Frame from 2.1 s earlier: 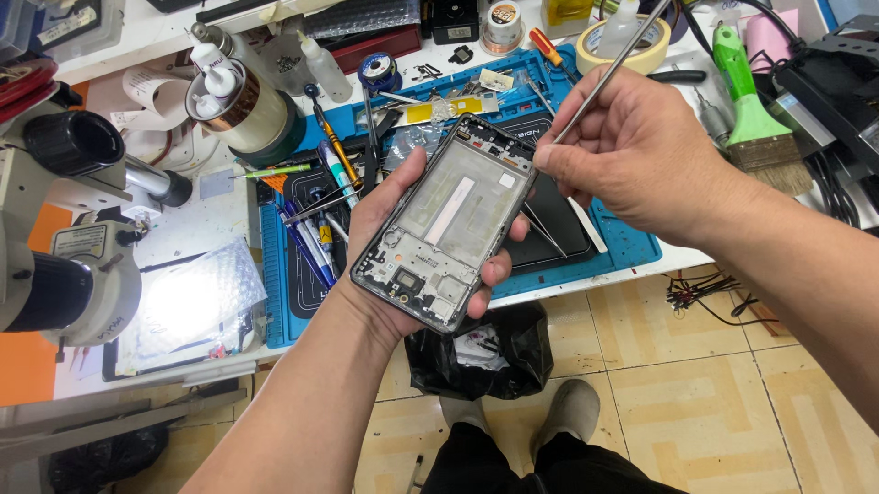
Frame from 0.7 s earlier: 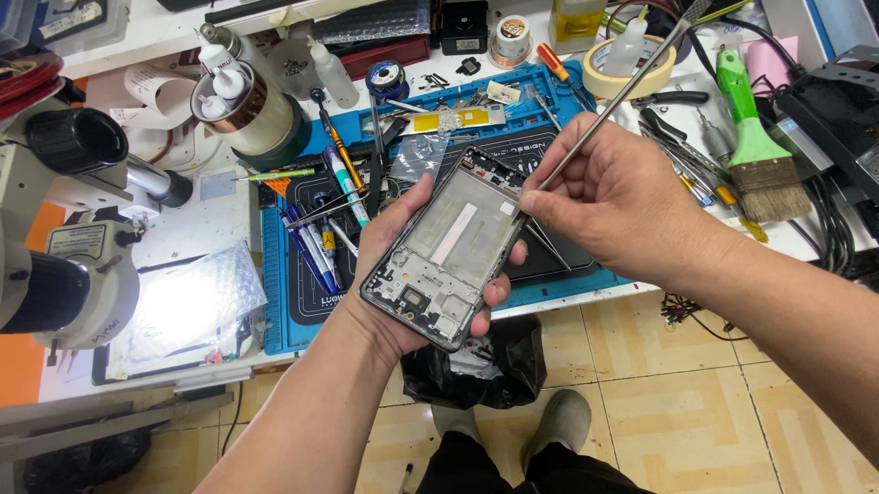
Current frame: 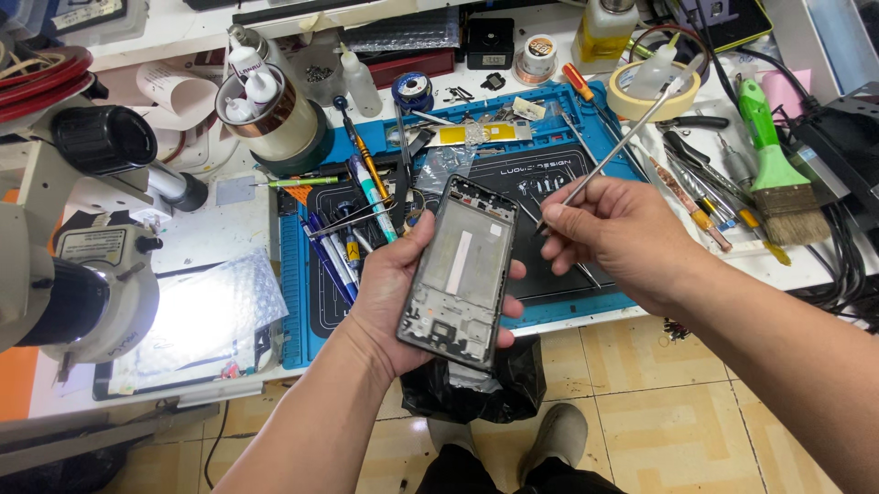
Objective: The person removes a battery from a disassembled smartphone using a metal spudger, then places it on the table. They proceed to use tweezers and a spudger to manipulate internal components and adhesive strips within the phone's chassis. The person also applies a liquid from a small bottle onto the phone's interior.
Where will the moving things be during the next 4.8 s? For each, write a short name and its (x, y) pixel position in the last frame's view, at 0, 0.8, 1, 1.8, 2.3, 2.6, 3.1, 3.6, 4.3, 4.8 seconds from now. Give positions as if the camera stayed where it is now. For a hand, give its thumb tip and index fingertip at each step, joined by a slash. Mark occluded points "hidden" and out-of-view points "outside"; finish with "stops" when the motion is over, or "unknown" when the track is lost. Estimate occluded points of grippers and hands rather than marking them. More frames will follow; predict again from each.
disassembled smartphone chassis: (460, 272) (448, 278) (441, 276) (434, 274) stops
long metal spudger: (618, 147) (581, 254) (582, 249) (572, 205) (577, 210) (579, 216) (576, 217) (580, 221) (578, 235) (579, 235)
left hand: (425, 211)/(501, 232) (417, 230)/(478, 255) (413, 227)/(474, 252) (412, 224)/(474, 244) stops
right hand: (555, 212)/(548, 215) (501, 264)/(501, 258) (497, 266)/(502, 263) (490, 246)/(501, 242) (488, 251)/(497, 248) (490, 252)/(499, 249) (487, 252)/(494, 248) (486, 253)/(495, 250) stops

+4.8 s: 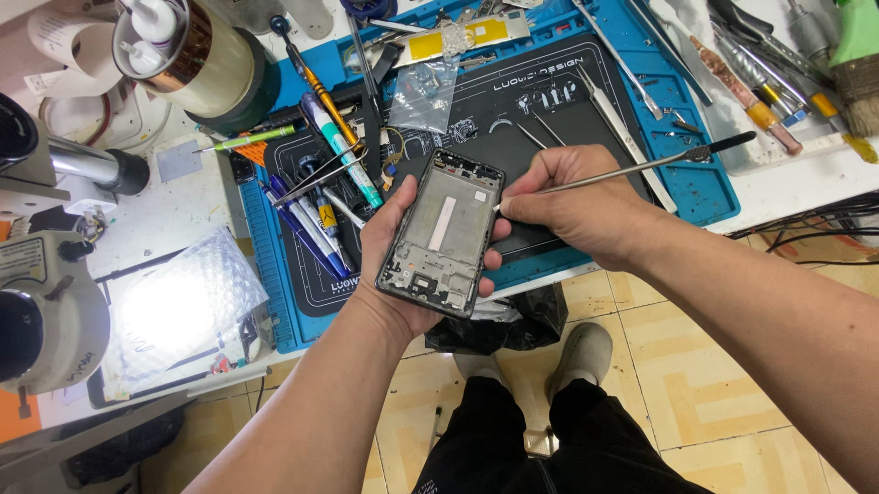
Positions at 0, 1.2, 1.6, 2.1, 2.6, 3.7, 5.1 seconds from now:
disassembled smartphone chassis: (441, 232) (441, 230) (442, 231) (444, 232) (446, 230) (499, 211) (559, 224)
long metal spudger: (626, 170) (630, 171) (630, 177) (633, 174) (633, 164) (595, 79) (595, 79)
green-handled paintbrush: (858, 41) (858, 41) (858, 41) (858, 41) (858, 41) outside outside
left hand: (405, 173)/(489, 189) (406, 176)/(490, 191) (407, 172)/(492, 187) (406, 176)/(490, 191) (409, 176)/(494, 189) (459, 150)/(546, 163) (510, 169)/(603, 163)
right hand: (506, 200)/(517, 197) (508, 196)/(517, 195) (508, 197)/(519, 195) (510, 197)/(521, 195) (511, 198)/(521, 196) (752, 85)/(770, 66) (759, 28)/(768, 26)

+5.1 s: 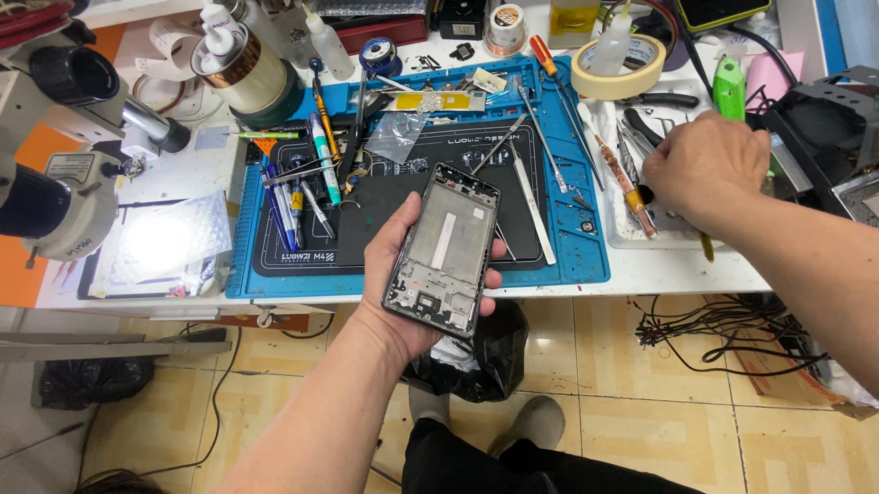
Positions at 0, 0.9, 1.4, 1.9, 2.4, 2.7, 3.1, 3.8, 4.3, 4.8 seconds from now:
disassembled smartphone chassis: (442, 250) (448, 250) (442, 246) (435, 246) (430, 245) (423, 244) (406, 227) (403, 216) (390, 221) (394, 216)
craft knife with yellow tape: (699, 228) (699, 228) (699, 228) (699, 228) (699, 228) (699, 228) (713, 236) (637, 200) (635, 126) (561, 126)
green-handled paintbrush: (732, 110) (739, 146) (739, 112) (753, 121) (762, 144) (741, 128) (746, 135) (740, 186) stops
left hand: (412, 195)/(485, 211) (419, 192)/(494, 212) (412, 191)/(487, 211) (406, 189)/(478, 212) (400, 188)/(473, 211) (392, 186)/(469, 208) (360, 166)/(453, 181) (363, 166)/(450, 176) (348, 164)/(441, 178) (349, 160)/(443, 173)
right hand: (658, 164)/(668, 166) (674, 163)/(672, 158) (672, 195)/(683, 182) (678, 194)/(699, 182) (722, 174)/(723, 166) (696, 208)/(727, 198) (705, 220)/(742, 203) (622, 163)/(613, 133) (626, 97)/(590, 106) (534, 117)/(509, 163)

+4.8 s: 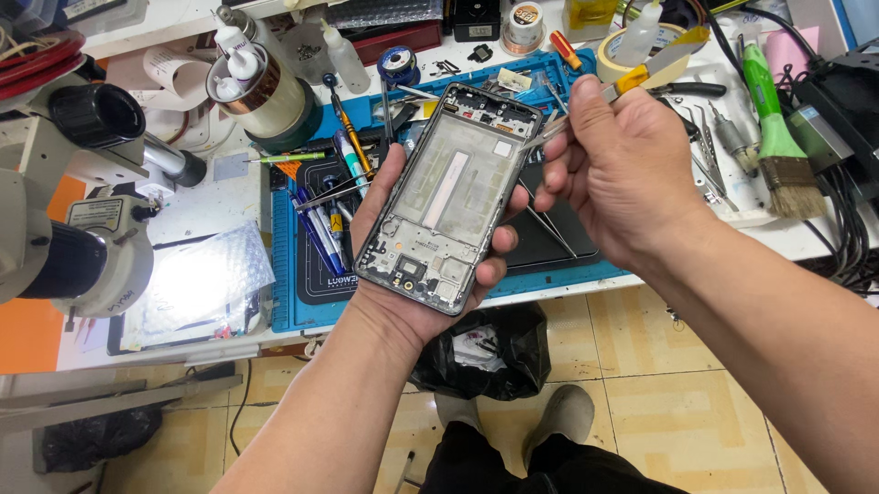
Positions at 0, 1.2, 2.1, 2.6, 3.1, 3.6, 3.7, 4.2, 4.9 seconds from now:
disassembled smartphone chassis: (448, 199) (451, 236) (441, 209) (444, 208) (447, 206) (446, 206) (445, 207) stops
craft knife with yellow tape: (625, 84) (558, 165) (554, 162) (554, 171) (556, 169) (552, 170) (547, 177) stops
left hand: (393, 145)/(500, 147) (451, 229)/(438, 219) (455, 252)/(415, 197) (459, 254)/(419, 190) (463, 252)/(420, 188) (462, 253)/(420, 190) stops
right hand: (588, 79)/(561, 131) (528, 175)/(515, 180) (525, 175)/(529, 180) (528, 183)/(531, 193) (529, 181)/(529, 191) (524, 184)/(525, 195) (520, 193)/(526, 197) (521, 195)/(524, 202) (520, 197)/(519, 208)

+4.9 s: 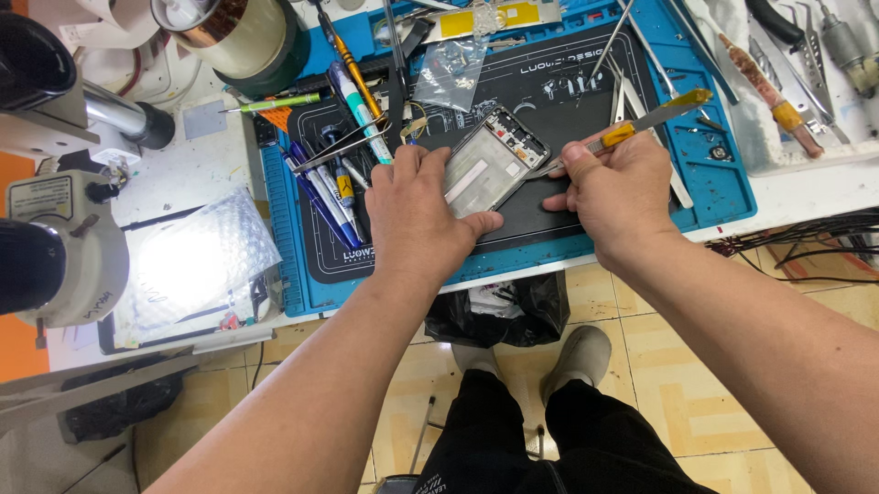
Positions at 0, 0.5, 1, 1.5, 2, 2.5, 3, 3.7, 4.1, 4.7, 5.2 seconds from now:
craft knife with yellow tape: (618, 134) (616, 137) (619, 141) (616, 186) (617, 177) (614, 177) (612, 178) (617, 181) (605, 187) stops
right hand: (569, 146)/(567, 160) (566, 148)/(565, 160) (573, 150)/(577, 160) (564, 175)/(577, 181) (569, 169)/(579, 175) (565, 170)/(578, 176) (562, 174)/(574, 178) (568, 175)/(581, 180) (557, 179)/(571, 186) (562, 174)/(578, 180) (559, 180)/(572, 188)

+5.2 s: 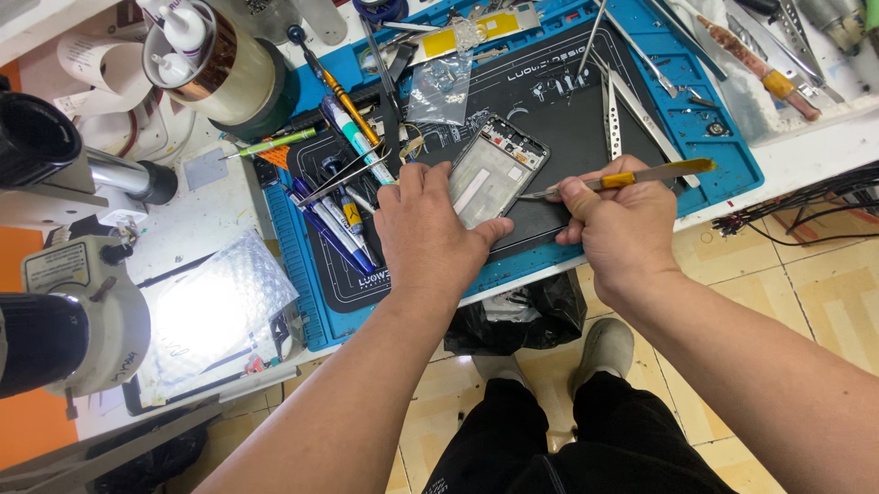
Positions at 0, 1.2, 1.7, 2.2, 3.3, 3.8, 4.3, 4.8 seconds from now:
disassembled smartphone chassis: (481, 182) (480, 184) (481, 185) (482, 184) (466, 185) (470, 194) stops
craft knife with yellow tape: (618, 180) (632, 174) (632, 175) (623, 176) (706, 140) (616, 164) (595, 175) (599, 176)
left hand: (512, 232)/(444, 168) (514, 234)/(447, 170) (514, 234)/(445, 169) (513, 232)/(447, 169) (521, 186)/(511, 183) (408, 168)/(410, 190) (474, 267)/(407, 215) (469, 267)/(405, 218)
right hand: (566, 180)/(581, 187) (583, 167)/(600, 177) (581, 168)/(602, 177) (572, 176)/(590, 181) (641, 137)/(644, 151) (560, 171)/(579, 174) (539, 181)/(562, 186) (543, 186)/(564, 187)

